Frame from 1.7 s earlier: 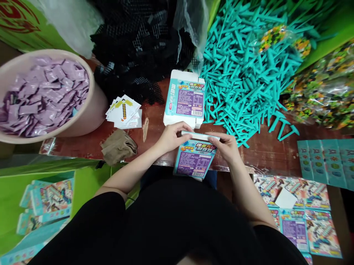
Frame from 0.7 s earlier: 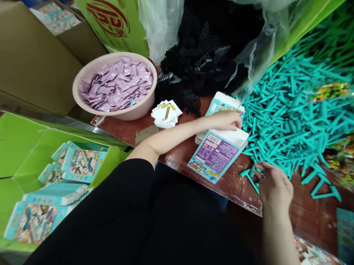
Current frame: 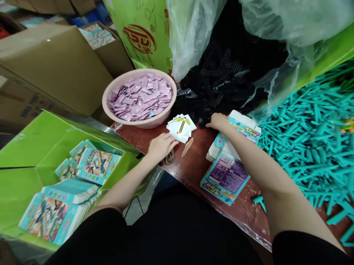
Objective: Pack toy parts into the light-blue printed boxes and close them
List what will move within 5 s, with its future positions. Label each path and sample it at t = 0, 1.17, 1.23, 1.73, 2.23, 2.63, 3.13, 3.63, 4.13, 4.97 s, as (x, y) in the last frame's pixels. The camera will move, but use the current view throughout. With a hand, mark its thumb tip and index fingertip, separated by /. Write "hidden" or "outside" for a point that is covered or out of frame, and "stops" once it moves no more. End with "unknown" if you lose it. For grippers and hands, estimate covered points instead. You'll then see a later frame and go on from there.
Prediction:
light-blue printed box: (226, 177) (227, 183) (224, 187) (220, 185) (218, 191) (217, 193) (217, 193) (217, 193) (220, 202) (216, 203)
black pickaxe-shaped pegboard: hidden (250, 148) (244, 157) (241, 165) hidden hidden hidden hidden hidden hidden
teal T-shaped plastic tool: hidden hidden hidden hidden hidden hidden (268, 156) (225, 165) hidden hidden
clear bag of colorful beads: hidden hidden hidden hidden hidden hidden outside outside (248, 184) hidden
left hand: (177, 142)/(174, 142) (235, 170)/(236, 165) (235, 174)/(235, 168) (157, 100)/(153, 102) (235, 158)/(236, 156) (259, 175)/(255, 176) (270, 153)/(268, 150) (226, 163)/(227, 163) (224, 186)/(221, 183) (220, 186)/(217, 183)
right hand: (207, 125)/(212, 122) (274, 147)/(279, 140) (264, 149)/(266, 144) (244, 163)/(242, 159) (240, 179)/(234, 178) outside/(341, 214) outside outside (248, 163)/(243, 164) (239, 198)/(236, 196)

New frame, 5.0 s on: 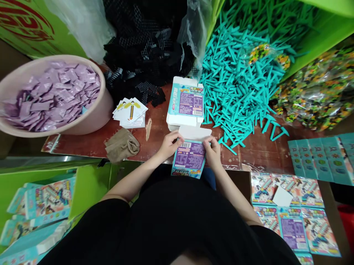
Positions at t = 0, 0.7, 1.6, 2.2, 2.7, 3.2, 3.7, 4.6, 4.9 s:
light-blue printed box: (187, 101) (187, 101) (187, 101) (189, 101) (202, 115) (195, 146) (194, 156) (203, 137) (188, 135)
left hand: (184, 139)/(184, 141) (185, 148)/(190, 144) (187, 131)/(188, 128) (179, 102)/(177, 95) (197, 119)/(184, 99) (185, 127)/(186, 118) (193, 133)/(193, 134) (179, 126)/(182, 129) (193, 111)/(192, 107)
right hand: (203, 142)/(202, 142) (206, 150)/(200, 143) unknown

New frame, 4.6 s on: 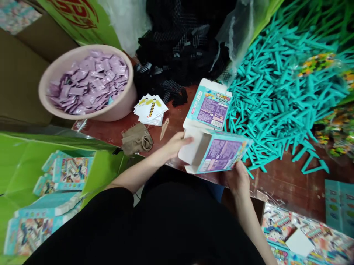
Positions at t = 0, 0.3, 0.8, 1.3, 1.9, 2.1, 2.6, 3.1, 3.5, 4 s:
light-blue printed box: (218, 152) (202, 146) (201, 146) (201, 146) (201, 148) (200, 154) (201, 154) (201, 163) stops
black pickaxe-shaped pegboard: hidden hidden hidden (191, 77) (246, 103) (218, 115) hidden hidden hidden hidden
white pickaxe picture card: (152, 109) (152, 109) (152, 109) (154, 107) (209, 122) hidden hidden hidden hidden hidden
left hand: (195, 138)/(197, 140) (214, 122)/(214, 118) (143, 143)/(144, 142) (157, 115)/(158, 117) (204, 114)/(211, 112) (205, 136)/(204, 135) (103, 83)/(98, 87) (231, 137)/(229, 138) (246, 126)/(247, 129) (270, 93)/(269, 93)
right hand: (240, 160)/(235, 155) (263, 139)/(261, 140) (171, 87)/(172, 82) (198, 62)/(200, 54) (270, 99)/(280, 95) (239, 107)/(241, 103) (217, 129)/(218, 120) (229, 136)/(222, 138) (329, 158)/(312, 157) outside

